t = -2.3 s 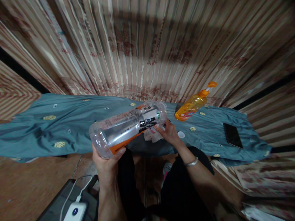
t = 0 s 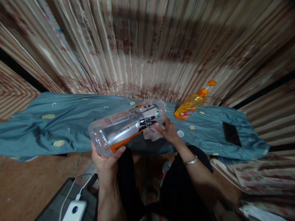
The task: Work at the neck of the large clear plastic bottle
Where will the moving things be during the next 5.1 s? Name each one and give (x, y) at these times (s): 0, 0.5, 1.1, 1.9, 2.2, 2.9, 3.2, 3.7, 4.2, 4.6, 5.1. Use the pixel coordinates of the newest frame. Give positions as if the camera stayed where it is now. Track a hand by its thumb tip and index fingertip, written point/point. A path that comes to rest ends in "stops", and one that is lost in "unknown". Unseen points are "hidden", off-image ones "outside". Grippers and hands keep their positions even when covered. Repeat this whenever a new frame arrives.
right hand: (154, 125)/(159, 118) (154, 125)/(160, 116) (153, 127)/(161, 113) (154, 126)/(161, 114) (154, 126)/(160, 114) (154, 126)/(159, 118) (154, 126)/(159, 118) (154, 126)/(159, 118) (154, 126)/(159, 118) (155, 129)/(164, 111) (169, 125)/(168, 116)

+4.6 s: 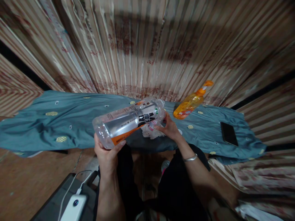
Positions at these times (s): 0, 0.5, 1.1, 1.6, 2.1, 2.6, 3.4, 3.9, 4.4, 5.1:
right hand: (154, 127)/(163, 110) (168, 124)/(167, 115) (164, 123)/(165, 117) (167, 119)/(168, 113) (155, 128)/(161, 110) (153, 123)/(156, 118) stops

